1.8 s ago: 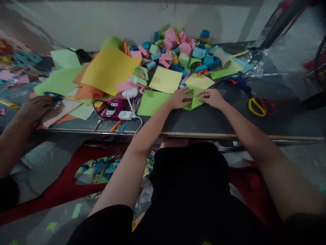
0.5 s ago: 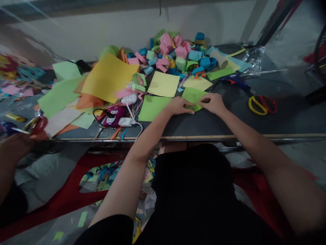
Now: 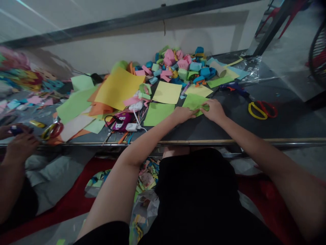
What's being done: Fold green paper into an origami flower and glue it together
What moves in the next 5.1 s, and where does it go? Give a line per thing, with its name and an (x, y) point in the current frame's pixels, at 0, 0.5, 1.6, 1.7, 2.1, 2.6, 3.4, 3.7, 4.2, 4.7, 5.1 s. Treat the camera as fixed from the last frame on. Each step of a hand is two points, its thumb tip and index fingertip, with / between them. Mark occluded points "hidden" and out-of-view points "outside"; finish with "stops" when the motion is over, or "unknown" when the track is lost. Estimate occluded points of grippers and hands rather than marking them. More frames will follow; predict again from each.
left hand: (193, 117)/(197, 111) (194, 117)/(196, 111) (196, 117)/(199, 119) (195, 116)/(199, 117) (203, 125)/(197, 116) (197, 114)/(189, 114) (194, 117)/(189, 107) (191, 116)/(194, 111) (192, 116)/(194, 114) (195, 118)/(194, 117) (196, 120)/(195, 121)
right hand: (200, 108)/(199, 107) (207, 123)/(200, 112) (208, 121)/(205, 120) (209, 122)/(203, 120) (202, 120)/(197, 118) (204, 120)/(196, 118) (211, 119)/(208, 117) (210, 117)/(208, 120) (211, 116)/(206, 120) (205, 115)/(206, 116) (204, 112)/(204, 112)

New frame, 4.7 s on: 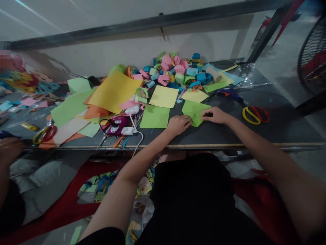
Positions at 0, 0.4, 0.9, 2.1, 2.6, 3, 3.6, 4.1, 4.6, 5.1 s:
left hand: (191, 122)/(190, 121) (192, 124)/(191, 125) (192, 123)/(195, 121) (196, 125)/(195, 121) (197, 125)/(194, 122) (196, 124)/(193, 124) (189, 124)/(194, 122) (190, 122)/(190, 117) (190, 120)/(192, 119) (189, 124)/(197, 123)
right hand: (200, 119)/(201, 120) (199, 116)/(200, 116) (199, 115)/(199, 116) (198, 116)/(199, 116) (198, 116)/(194, 113) (197, 128)/(191, 119) (201, 130)/(200, 127) (207, 125)/(200, 122) (200, 118)/(203, 120) (200, 115)/(199, 114)

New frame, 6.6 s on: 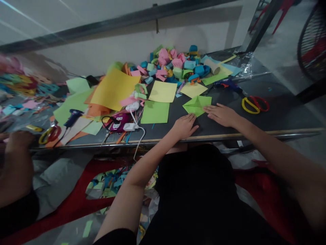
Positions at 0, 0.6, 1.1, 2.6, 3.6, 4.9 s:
creased green origami paper: (197, 105) (198, 114) (196, 110) (194, 107) (194, 106) (196, 105)
left hand: (198, 126)/(196, 116) (187, 112)/(190, 112) (191, 116)/(192, 106) (185, 111)/(189, 111) (185, 112)/(191, 112) (191, 109)/(194, 110)
right hand: (208, 115)/(199, 109) (199, 125)/(196, 120) (201, 121)/(199, 120) (193, 109)/(194, 112) (194, 108)/(196, 108) (199, 109)/(198, 111)

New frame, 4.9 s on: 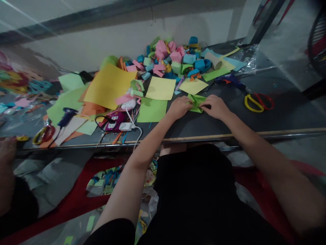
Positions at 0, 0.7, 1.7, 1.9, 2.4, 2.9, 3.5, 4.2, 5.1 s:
creased green origami paper: (196, 103) (193, 104) (193, 104) (193, 104) (188, 108) (189, 109) (188, 110) (188, 108) (185, 107)
left hand: (191, 107)/(194, 109) (198, 121)/(198, 110) (192, 120)/(194, 112) (193, 121)/(193, 113) (199, 117)/(197, 117) (189, 118)/(189, 106) (187, 125)/(192, 123) (187, 123)/(185, 123) (182, 124)/(188, 121)
right hand: (199, 108)/(198, 110) (197, 109)/(192, 107) (195, 110)/(191, 108) (195, 113)/(191, 108) (197, 110)/(191, 107) (193, 117)/(190, 111) (193, 118)/(189, 110) (197, 117)/(196, 117) (187, 112)/(188, 111)

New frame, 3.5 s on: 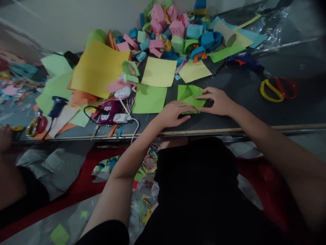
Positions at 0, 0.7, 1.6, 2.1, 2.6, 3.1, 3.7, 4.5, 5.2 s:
creased green origami paper: (191, 98) (191, 96) (188, 94) (188, 94) (188, 95) (189, 94) (189, 92) stops
left hand: (189, 116)/(195, 114) (189, 113)/(187, 114) (184, 115)/(190, 112) (186, 115)/(192, 111) (188, 116)/(190, 111) (191, 119)/(191, 110) (190, 109)/(193, 106) (194, 115)/(189, 102) (194, 113)/(192, 103)
right hand: (196, 108)/(192, 98) (201, 107)/(200, 107) (190, 101)/(190, 100) (193, 99)/(193, 96) (192, 98)/(193, 95) (191, 97)/(195, 95) (190, 97)/(193, 96) (201, 86)/(200, 76) (208, 106)/(202, 101)

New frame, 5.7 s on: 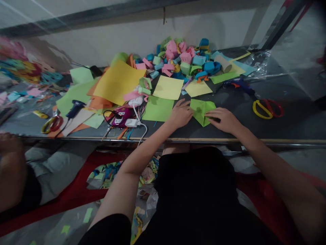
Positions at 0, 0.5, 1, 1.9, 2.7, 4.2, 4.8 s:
creased green origami paper: (202, 111) (202, 108) (197, 107) (197, 105) (197, 106) (203, 113) (200, 109)
left hand: (192, 113)/(193, 115) (195, 119)/(197, 118) (194, 121)/(196, 118) (194, 126)/(199, 119) (193, 126)/(200, 120) (193, 119)/(194, 120) (191, 118)/(194, 112)
right hand: (208, 118)/(203, 118) (210, 117)/(205, 116) (205, 119)/(197, 116) (197, 110)/(198, 110) (201, 103)/(206, 87) (211, 119)/(206, 110) (202, 118)/(202, 119)

